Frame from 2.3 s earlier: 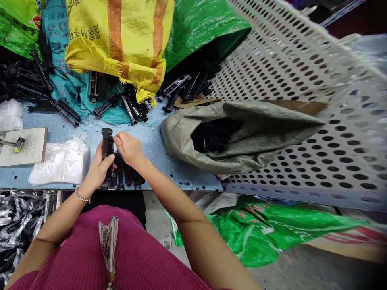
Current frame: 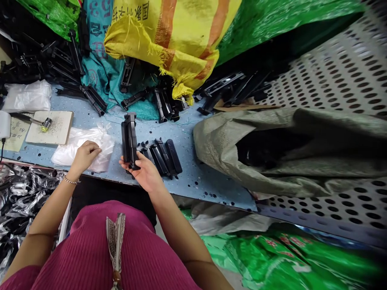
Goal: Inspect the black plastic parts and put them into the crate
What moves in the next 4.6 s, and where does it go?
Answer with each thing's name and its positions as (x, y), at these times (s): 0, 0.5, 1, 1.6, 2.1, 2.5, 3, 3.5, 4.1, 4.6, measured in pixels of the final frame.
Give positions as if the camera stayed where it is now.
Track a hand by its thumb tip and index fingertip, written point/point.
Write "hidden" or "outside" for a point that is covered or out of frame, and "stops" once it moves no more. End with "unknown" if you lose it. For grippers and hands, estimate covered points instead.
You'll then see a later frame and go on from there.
black plastic part: (129, 142) (112, 130) (109, 162) (104, 166) (70, 186) hidden hidden hidden hidden hidden
black plastic part: (131, 157) (131, 157) (131, 157) (131, 157) (131, 157) (123, 164) (124, 145) (117, 139) (102, 160) hidden
black plastic part: (149, 157) (149, 157) (149, 157) (149, 157) (149, 157) (149, 157) (149, 157) (149, 157) (149, 157) (142, 163)
small clear plastic bag: hidden (99, 150) (95, 150) (93, 154) (69, 180) hidden hidden hidden hidden hidden
left hand: (101, 149)/(100, 153) (96, 152)/(99, 151) (88, 150)/(96, 138) (85, 159)/(92, 139) (68, 205)/(75, 193) unknown
right hand: (132, 162)/(128, 154) (116, 147)/(113, 144) (122, 171)/(119, 179) (118, 173)/(111, 181) (104, 180)/(97, 176) (129, 152)/(119, 152) (127, 154)/(124, 151) (116, 148)/(115, 150) (106, 169)/(107, 173) (147, 169)/(150, 165)

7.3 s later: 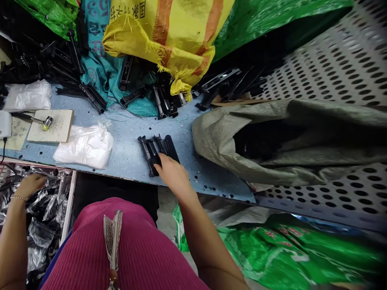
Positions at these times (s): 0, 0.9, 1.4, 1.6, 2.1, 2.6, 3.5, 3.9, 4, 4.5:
black plastic part: (151, 155) (122, 143) (123, 159) (113, 161) (53, 176) hidden hidden hidden hidden hidden
black plastic part: (169, 150) (169, 150) (169, 150) (169, 150) (169, 150) (151, 149) (116, 161) (116, 150) (117, 149) (71, 165)
small clear plastic bag: hidden hidden (99, 150) (100, 151) (51, 173) hidden hidden hidden hidden hidden
small clear plastic bag: hidden hidden hidden hidden hidden hidden (105, 146) (114, 150) (117, 148) (85, 162)
left hand: (62, 172)/(58, 177) (92, 149)/(100, 144) (89, 152)/(97, 143) (93, 156)/(102, 141) (62, 190)/(64, 181) (62, 172)/(59, 174) (95, 149)/(102, 142) (108, 174)/(123, 163) (105, 176)/(120, 165) (94, 183)/(99, 174)
right hand: (156, 164)/(155, 156) (120, 157)/(119, 156) (126, 168)/(120, 167) (118, 168)/(114, 169) (124, 170)/(117, 161) (152, 158)/(143, 158) (127, 169)/(124, 171) (126, 160)/(123, 163) (123, 159)/(121, 162) (95, 178)/(104, 177)

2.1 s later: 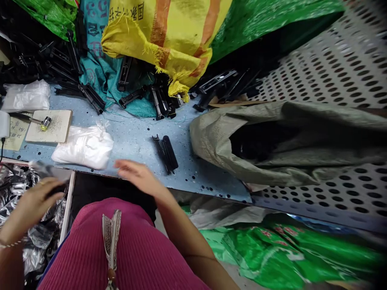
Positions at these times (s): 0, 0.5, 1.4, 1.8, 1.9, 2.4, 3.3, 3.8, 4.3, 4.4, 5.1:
black plastic part: (166, 154) (149, 149) (114, 162) (114, 151) (115, 150) (72, 164) hidden hidden hidden hidden hidden
black plastic part: (157, 103) (157, 103) (157, 103) (157, 103) (157, 103) (157, 103) (157, 103) (157, 103) (150, 109) (148, 111) (129, 137)
small clear plastic bag: hidden hidden (104, 146) (113, 150) (115, 148) (83, 163) hidden hidden hidden hidden hidden
left hand: (60, 191)/(62, 182) (60, 173)/(58, 174) (94, 149)/(101, 142) (106, 174)/(121, 163) (104, 176)/(118, 165) (92, 183)/(98, 174) (7, 199)/(4, 201) (94, 158)/(97, 156) (132, 147)/(135, 144) (134, 142)/(134, 135) (138, 135)/(133, 128)
right hand: (122, 171)/(116, 162) (150, 158)/(141, 158) (125, 169)/(123, 171) (124, 160)/(122, 164) (121, 160)/(120, 162) (94, 178)/(102, 178) (86, 187)/(87, 188) (120, 138)/(118, 136) (157, 119)/(156, 115) (154, 122)/(152, 119) (139, 140)/(134, 149)

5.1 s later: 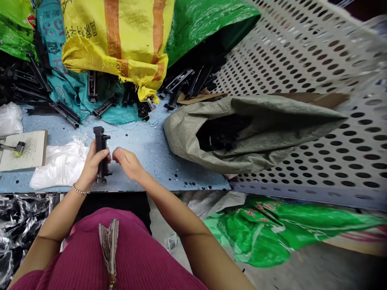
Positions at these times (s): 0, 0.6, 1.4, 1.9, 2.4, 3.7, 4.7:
black plastic part: (102, 154) (121, 171) (117, 176) stops
black plastic part: (106, 106) (102, 109) (98, 149) (101, 141) (106, 133) (109, 148) (99, 152)
left hand: (110, 150)/(106, 142) (118, 164)/(119, 154) (102, 144)/(102, 143) (105, 151)/(103, 133) (79, 131)/(106, 119) (107, 142)/(113, 140) (99, 140)/(103, 146)
right hand: (112, 154)/(112, 162) (102, 110)/(96, 107) (109, 144)/(109, 155) (106, 160)/(107, 165) (110, 148)/(113, 158) (115, 134)/(107, 135) (105, 171)/(111, 177)

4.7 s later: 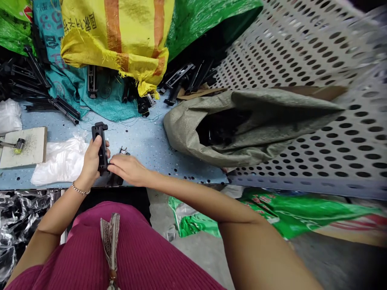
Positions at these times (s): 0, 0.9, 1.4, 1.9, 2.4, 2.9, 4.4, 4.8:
black plastic part: (100, 147) (103, 152) (112, 156) (128, 154) stops
black plastic part: (143, 106) (146, 102) (134, 123) (101, 147) (98, 147) (90, 144) (113, 159) (113, 155)
black plastic part: hidden hidden (131, 97) (128, 117) (127, 117) (127, 117) (127, 119) (97, 140)
left hand: (100, 136)/(104, 142) (102, 164)/(118, 161) (112, 171)/(123, 172) (104, 141)/(109, 137) (101, 139)/(107, 139) (98, 145)/(96, 136) (118, 164)/(108, 148) (95, 137)/(99, 133)
right hand: (107, 166)/(113, 173) (145, 99)/(146, 100) (145, 133)/(141, 139) (121, 144)/(117, 141) (105, 171)/(106, 165) (100, 165)/(101, 169) (127, 134)/(131, 126) (111, 137)/(111, 148)

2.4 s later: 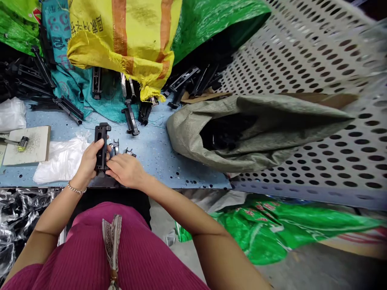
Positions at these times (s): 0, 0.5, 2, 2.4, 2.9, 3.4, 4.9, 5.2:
black plastic part: (102, 147) (94, 144) (114, 160) (116, 156) stops
black plastic part: (131, 118) (131, 118) (131, 121) (101, 140) (101, 148) (113, 161) (102, 153) (147, 216)
left hand: (104, 139)/(109, 139) (101, 146)/(99, 137) (120, 165)/(110, 149) (98, 137)/(102, 133) (108, 140)/(107, 142) (114, 171)/(102, 148) (107, 149)/(105, 147) (133, 209)/(144, 201)
right hand: (106, 171)/(108, 166) (102, 166)/(103, 169) (129, 135)/(133, 128) (113, 138)/(113, 149) (110, 158)/(111, 162) (109, 156)/(111, 165) (106, 176)/(110, 182) (107, 167)/(115, 178)

